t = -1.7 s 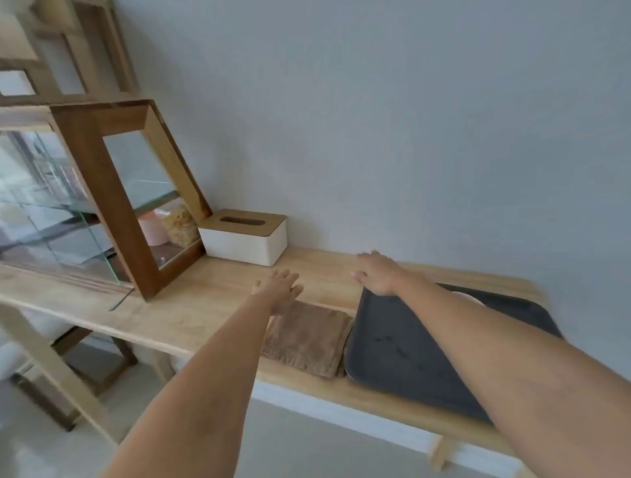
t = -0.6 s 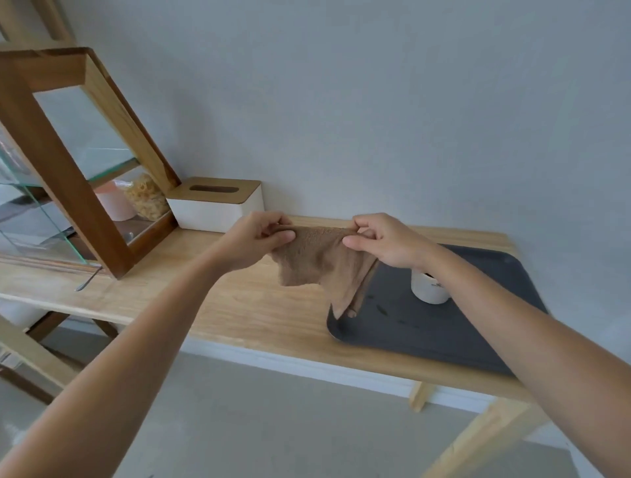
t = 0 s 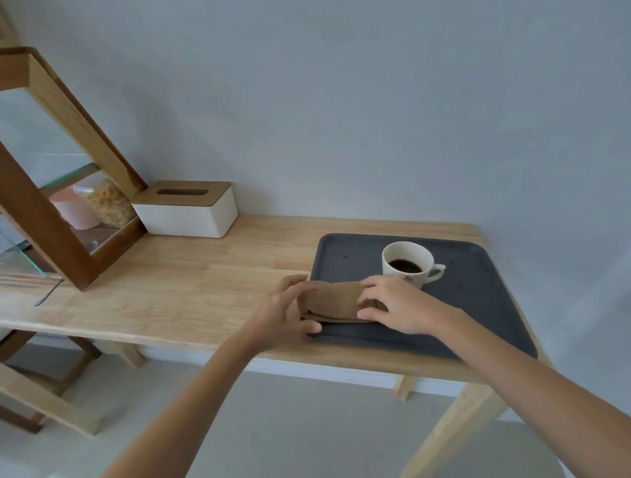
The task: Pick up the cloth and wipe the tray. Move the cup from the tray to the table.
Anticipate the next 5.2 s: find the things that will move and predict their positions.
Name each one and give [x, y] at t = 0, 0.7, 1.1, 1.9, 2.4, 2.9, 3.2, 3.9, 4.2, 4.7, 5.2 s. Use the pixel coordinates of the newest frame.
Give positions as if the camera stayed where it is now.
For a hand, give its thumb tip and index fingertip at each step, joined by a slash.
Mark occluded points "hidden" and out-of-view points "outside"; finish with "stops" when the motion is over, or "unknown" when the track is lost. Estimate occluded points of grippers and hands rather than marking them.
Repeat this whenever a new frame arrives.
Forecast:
brown cloth: [338, 301] [329, 265] [334, 245] [418, 321] [385, 320] [438, 327] [457, 328] [446, 327] stops
white coffee cup: [407, 265] [407, 265] [407, 265] [407, 265] [407, 265] [407, 265] [407, 265] [383, 258] [347, 242] [340, 241] [340, 241]
left hand: [321, 326]/[318, 289] [333, 320]/[292, 287] [337, 322]/[301, 289] [352, 335]/[301, 291] [351, 337]/[303, 291] [351, 336]/[303, 291] [357, 327]/[306, 283] [376, 268]/[364, 248] [339, 248]/[333, 233] [343, 264]/[321, 243] [391, 327]/[379, 300]
right hand: [359, 313]/[356, 302] [332, 272]/[322, 257] [334, 251]/[330, 238] [430, 327]/[410, 304] [382, 324]/[362, 305] [456, 327]/[425, 318] [463, 315]/[445, 305] [413, 256]/[394, 245] [375, 240]/[354, 228] [382, 249]/[375, 231] [445, 327]/[423, 305]

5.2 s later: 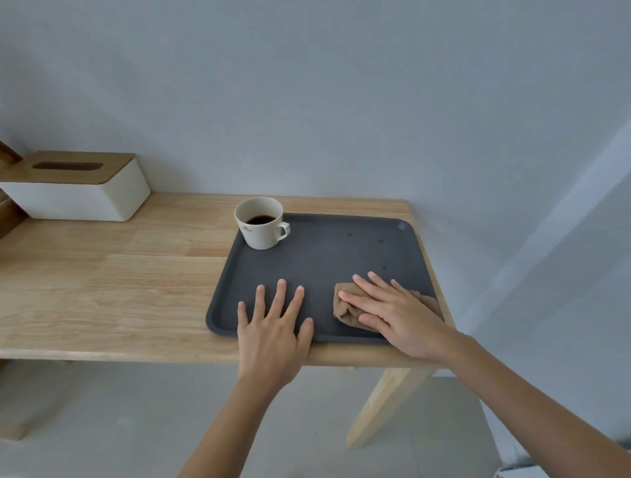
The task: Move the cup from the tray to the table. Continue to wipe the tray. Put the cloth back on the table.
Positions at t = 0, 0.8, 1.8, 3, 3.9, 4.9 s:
brown cloth: [370, 306] [352, 284] [365, 299] [245, 227] [165, 299] [152, 299]
white coffee cup: [259, 223] [259, 223] [259, 223] [259, 223] [259, 223] [286, 235]
left hand: [307, 317]/[299, 287] [304, 322]/[296, 299] [303, 320]/[298, 294] [190, 168]/[194, 186] [148, 316]/[149, 278] [251, 208]/[283, 227]
right hand: [362, 313]/[341, 291] [338, 287]/[323, 264] [359, 308]/[342, 283] [273, 201]/[302, 219] [179, 317]/[184, 277] [317, 233]/[305, 227]

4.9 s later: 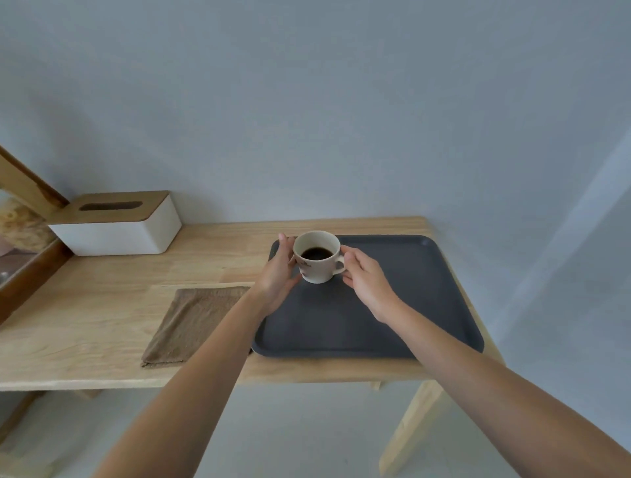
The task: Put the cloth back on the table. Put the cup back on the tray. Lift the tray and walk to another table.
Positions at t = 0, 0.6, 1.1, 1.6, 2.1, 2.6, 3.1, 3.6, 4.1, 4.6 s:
dark gray tray: [365, 294] [365, 294] [362, 296] [406, 311] [601, 380] outside outside outside outside outside
white coffee cup: [317, 256] [361, 280] [359, 279] [406, 292] [611, 356] outside outside outside outside outside
left hand: [286, 234]/[314, 249] [329, 257]/[337, 258] [279, 281]/[277, 266] [312, 278]/[321, 259] [470, 293]/[487, 275] outside outside outside outside outside
right hand: [347, 253]/[334, 248] [402, 280]/[386, 275] [450, 291]/[445, 271] [514, 322]/[511, 296] outside outside unknown

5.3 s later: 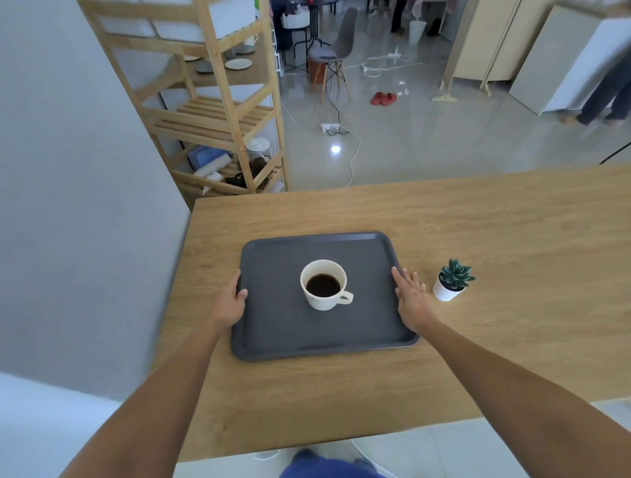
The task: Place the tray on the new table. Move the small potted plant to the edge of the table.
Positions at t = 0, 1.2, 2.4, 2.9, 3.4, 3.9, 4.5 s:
small succulent in white pot: [452, 281] [452, 281] [453, 280] [413, 218] [253, 189] [206, 196] [205, 197]
left hand: [245, 290]/[239, 271] [310, 279]/[310, 264] [450, 276]/[441, 262] [406, 214]/[402, 202] [236, 183]/[237, 175] [185, 187]/[190, 185] [186, 192]/[196, 190]
right hand: [402, 289]/[397, 269] [355, 266]/[340, 259] [480, 285]/[472, 273] [433, 218]/[424, 207] [264, 182]/[259, 177] [218, 191]/[216, 188] [224, 187]/[224, 181]

